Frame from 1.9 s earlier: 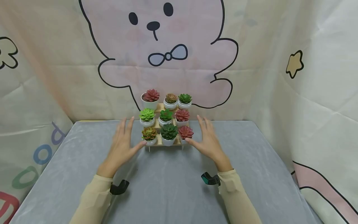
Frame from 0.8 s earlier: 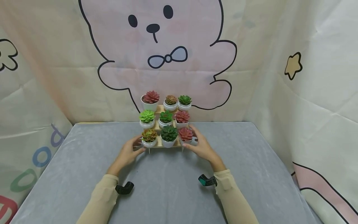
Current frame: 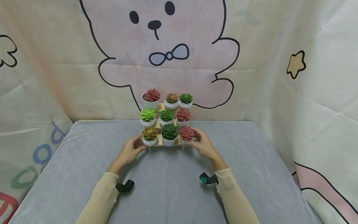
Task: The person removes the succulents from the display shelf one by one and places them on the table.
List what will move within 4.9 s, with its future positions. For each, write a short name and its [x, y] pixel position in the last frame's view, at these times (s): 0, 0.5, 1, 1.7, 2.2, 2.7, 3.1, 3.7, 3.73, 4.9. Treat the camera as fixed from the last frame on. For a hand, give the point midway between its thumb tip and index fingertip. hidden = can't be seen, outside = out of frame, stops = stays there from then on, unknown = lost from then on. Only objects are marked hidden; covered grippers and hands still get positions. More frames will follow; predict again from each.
pink succulent in small square white pot: [187, 136] [187, 136] [191, 135] [200, 134] [202, 137] [202, 141] stops
right hand: [190, 135] [190, 136] [194, 136] [204, 135] [206, 138] [206, 141] [207, 141] [210, 136] [210, 136] [188, 137]

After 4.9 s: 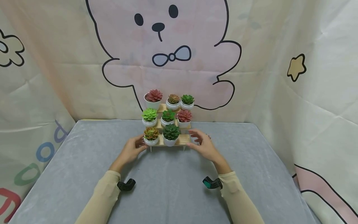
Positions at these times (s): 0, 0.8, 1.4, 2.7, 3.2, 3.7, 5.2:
dark green succulent in round white pot: [171, 135] [171, 135] [171, 135] [182, 138] [196, 135] [208, 132] [223, 139]
right hand: [189, 138] [179, 137] [174, 136] [185, 138] [199, 136] [211, 133] [228, 139]

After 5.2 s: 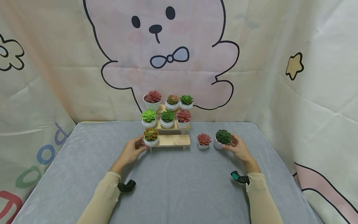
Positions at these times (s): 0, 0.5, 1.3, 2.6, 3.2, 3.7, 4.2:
right hand: [228, 139] [226, 142] [229, 140] [227, 132] [215, 132] [195, 138] [181, 141]

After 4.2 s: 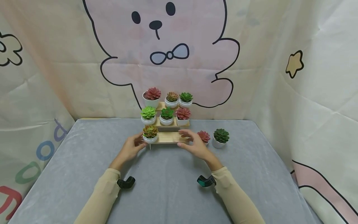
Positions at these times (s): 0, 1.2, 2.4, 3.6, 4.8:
yellow-brown succulent in ribbed white pot: [150, 134] [150, 134] [152, 135] [173, 136] [206, 128]
right hand: [180, 138] [157, 136] [154, 136] [176, 138] [208, 129]

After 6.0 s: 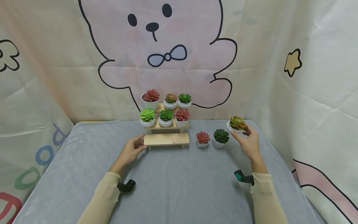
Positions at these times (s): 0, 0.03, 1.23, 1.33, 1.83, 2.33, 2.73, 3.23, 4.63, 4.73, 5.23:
yellow-brown succulent in ribbed white pot: [237, 125] [237, 125] [237, 138] stops
right hand: [238, 126] [239, 126] [239, 139] [239, 140] [238, 141] [242, 137] [245, 133] [245, 129] [221, 131] [219, 132] [215, 132]

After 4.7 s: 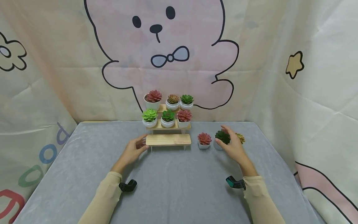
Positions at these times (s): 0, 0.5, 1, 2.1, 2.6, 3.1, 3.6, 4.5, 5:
dusty red succulent in white pot: [184, 118] [184, 118] [184, 118] [184, 118] [184, 119] [185, 119] [187, 122] [195, 131] [200, 138]
right hand: [221, 133] [217, 133] [207, 127] [189, 118] [187, 118] [188, 120] [190, 122] [198, 131] [204, 138]

